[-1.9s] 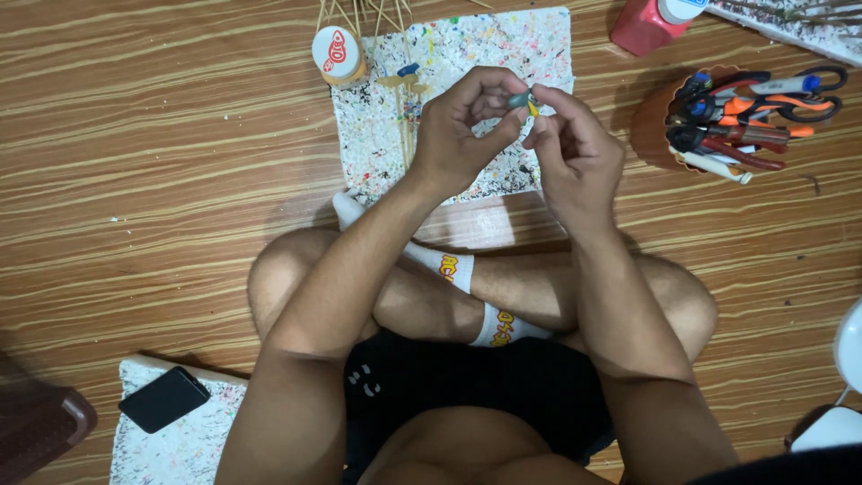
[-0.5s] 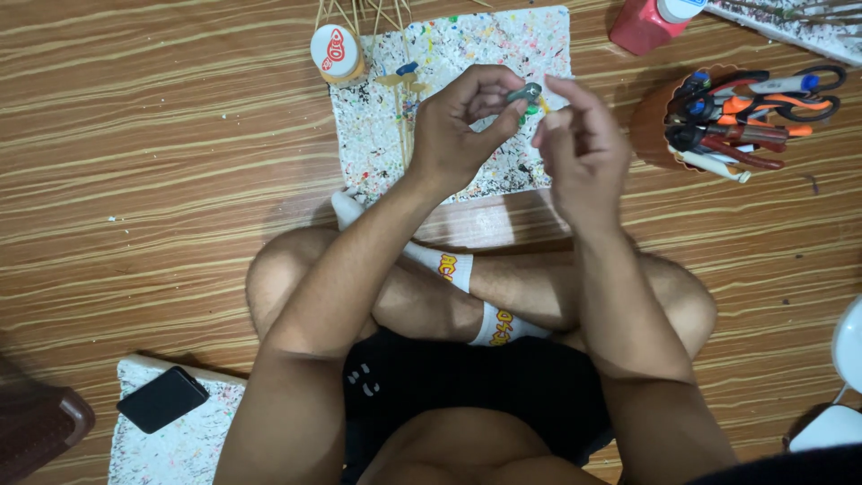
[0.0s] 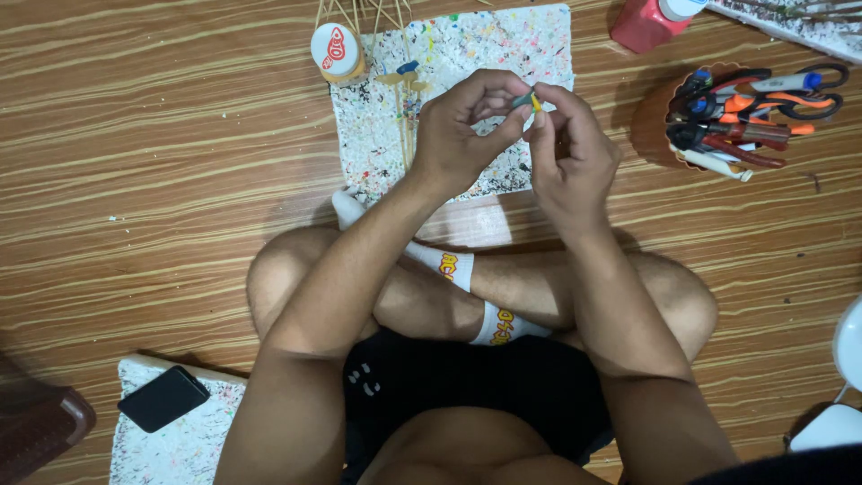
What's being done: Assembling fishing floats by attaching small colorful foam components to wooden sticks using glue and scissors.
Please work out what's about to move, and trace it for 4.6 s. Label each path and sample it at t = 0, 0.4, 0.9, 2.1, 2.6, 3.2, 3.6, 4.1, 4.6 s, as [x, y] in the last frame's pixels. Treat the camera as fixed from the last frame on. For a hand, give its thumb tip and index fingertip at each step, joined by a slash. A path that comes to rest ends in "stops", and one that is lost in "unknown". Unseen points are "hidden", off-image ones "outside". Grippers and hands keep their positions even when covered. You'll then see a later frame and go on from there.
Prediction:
gray-green foam float body: [523, 98] [522, 103] [530, 99] [533, 106] [519, 105] [537, 110] stops
thin yellow tool: [536, 104] [550, 133] [553, 96] [585, 119] [563, 125] [590, 115] [592, 121] stops
left hand: [523, 118]/[523, 92] [524, 119]/[522, 95] [527, 121]/[528, 95] [538, 126]/[538, 99] [525, 117]/[522, 109] [538, 132]/[537, 98] [537, 131]/[536, 95] [536, 136]/[543, 112] [535, 132]/[542, 105]
right hand: [537, 116]/[544, 87] [538, 117]/[541, 94] [562, 109]/[560, 85] [546, 110]/[554, 91] [537, 114]/[536, 98] [557, 109]/[551, 94] [550, 117]/[557, 90] [555, 117]/[559, 106] [548, 124]/[556, 97]

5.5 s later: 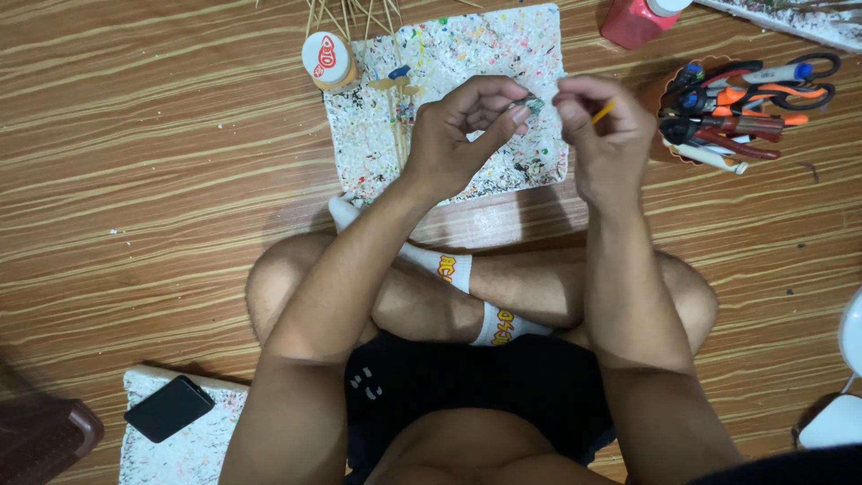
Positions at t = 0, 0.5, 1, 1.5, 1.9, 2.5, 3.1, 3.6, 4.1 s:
thin yellow tool: [602, 113] [596, 119] [592, 122] [586, 123] [583, 123] [561, 152] [581, 146] [581, 145] [583, 125]
left hand: [520, 123]/[522, 94] [518, 120]/[519, 98] [514, 115]/[522, 95] [512, 104]/[518, 84] [517, 112]/[516, 83] [522, 124]/[516, 90] [519, 122]/[521, 84] [516, 114]/[524, 81] [517, 114]/[521, 90]
right hand: [559, 107]/[567, 86] [553, 110]/[562, 94] [541, 114]/[560, 84] [546, 109]/[548, 99] [545, 111]/[545, 90] [536, 112]/[541, 101] [537, 123]/[549, 102] [534, 126]/[551, 99] [537, 118]/[536, 107]

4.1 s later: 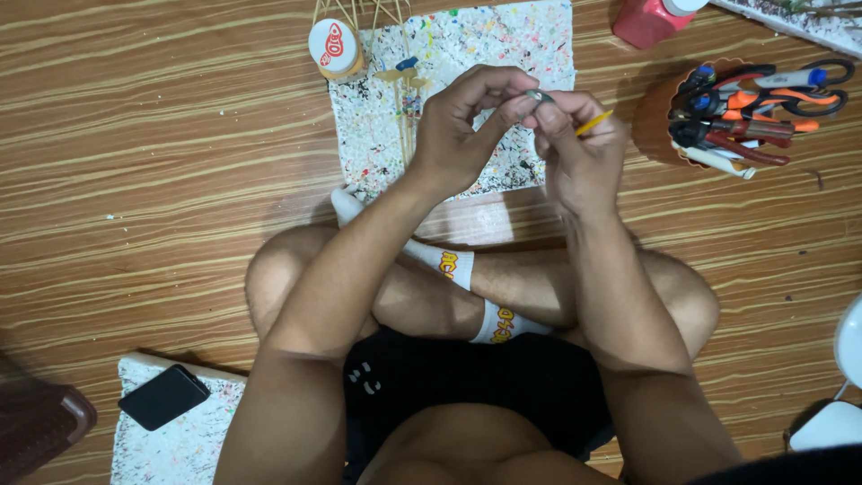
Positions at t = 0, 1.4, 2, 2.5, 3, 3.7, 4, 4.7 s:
gray-green foam float body: [540, 97] [544, 97] [542, 96] [541, 98] [535, 77] [547, 83] stops
thin yellow tool: [593, 123] [604, 129] [590, 125] [562, 136] [573, 90] [540, 62] outside outside
left hand: [527, 109]/[532, 84] [531, 120]/[538, 69] [523, 121]/[534, 78] [514, 101]/[519, 100] [500, 85]/[500, 66] [471, 72]/[459, 43] [457, 47]/[457, 51] [469, 65]/[463, 54]
right hand: [546, 113]/[545, 103] [560, 113]/[559, 98] [554, 107]/[553, 97] [528, 110]/[541, 84] [542, 88]/[548, 63] [528, 65]/[521, 53] outside outside

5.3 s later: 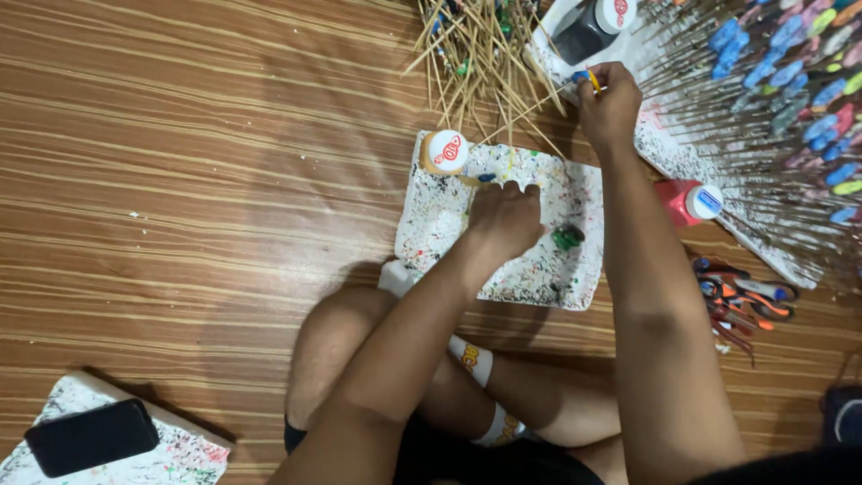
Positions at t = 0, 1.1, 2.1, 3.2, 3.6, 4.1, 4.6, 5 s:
thin yellow tool: [594, 81] [670, 322] [660, 340] [684, 332] [655, 322] [621, 311] [620, 310] [607, 309]
blue foam float body: [580, 77] [713, 302] [668, 343] [654, 302] [650, 301] [670, 326] [671, 329] [669, 347]
thin wooden stick: hidden [683, 336] [697, 367] [716, 350] [702, 376] [684, 410] stops
left hand: [544, 224]/[524, 201] [597, 329]/[614, 317] [620, 316]/[638, 305] [595, 277]/[609, 253] [590, 280]/[611, 251] [606, 288]/[627, 273] [606, 298]/[624, 280] [609, 312]/[631, 300]
right hand: [587, 81]/[592, 78] [648, 296]/[650, 284] [629, 324]/[637, 325] [649, 319]/[659, 312] [580, 292]/[584, 255] [614, 309]/[622, 303] [607, 304]/[622, 301] [614, 310]/[608, 317]

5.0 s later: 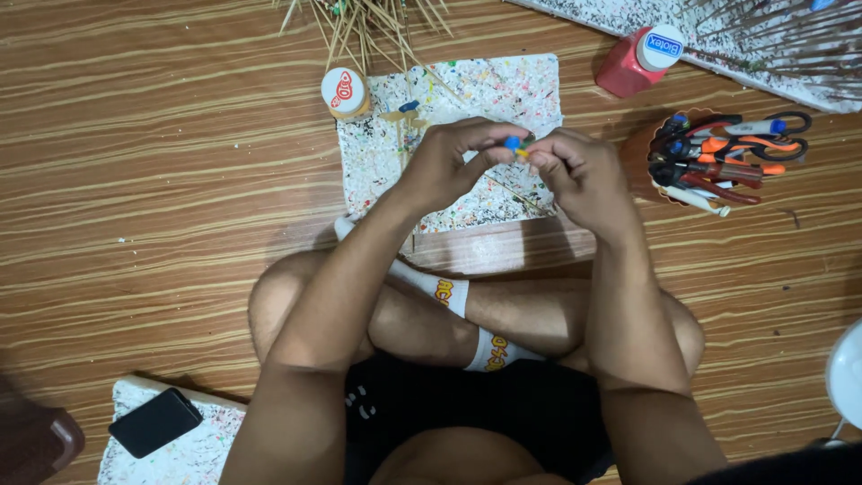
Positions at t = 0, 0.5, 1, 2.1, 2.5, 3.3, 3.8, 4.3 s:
thin yellow tool: [523, 154] [524, 146] [525, 148] [516, 162] [511, 166] [538, 160] [565, 158] [571, 148]
left hand: [510, 152]/[525, 129] [513, 142]/[527, 118] [517, 154]/[525, 124] [512, 146]/[502, 122] [514, 156]/[503, 140] [506, 143]/[489, 139] [506, 160]/[522, 141] [514, 162]/[529, 135]
right hand: [530, 153]/[527, 162] [524, 150]/[522, 154] [514, 151]/[532, 136] [503, 153]/[514, 118] [496, 157]/[501, 125] [489, 152]/[524, 128] [519, 162]/[526, 145] [530, 153]/[535, 141]

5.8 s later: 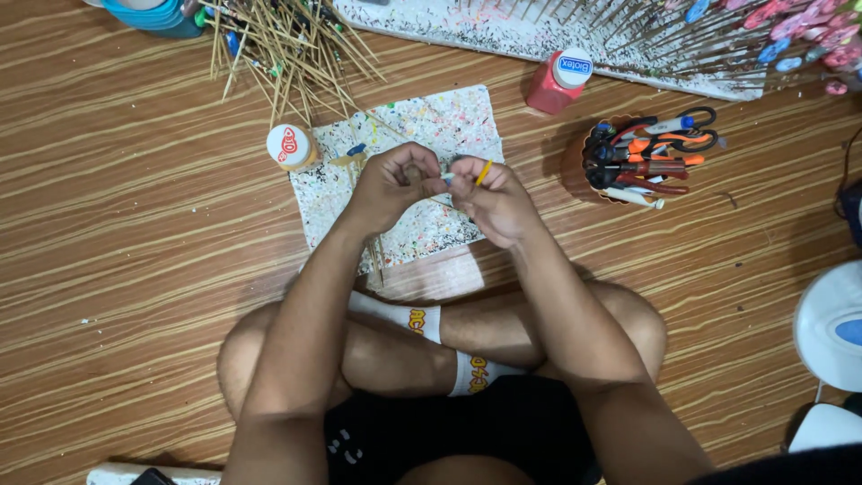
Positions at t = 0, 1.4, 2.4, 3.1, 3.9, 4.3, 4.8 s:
thin yellow tool: [483, 172] [505, 178] [515, 179] [512, 177] [499, 175] [505, 166] [501, 178]
left hand: [447, 189]/[437, 171] [445, 170]/[447, 163] [448, 174]/[448, 167] [451, 178]/[451, 173] [442, 172]/[440, 163] [438, 166]/[434, 152] [452, 173]/[444, 149]
right hand: [455, 178]/[450, 172] [450, 173]/[456, 158] [461, 173]/[467, 159] [462, 176]/[465, 164] [462, 177]/[464, 175] [472, 167]/[468, 156] [468, 168]/[470, 162]

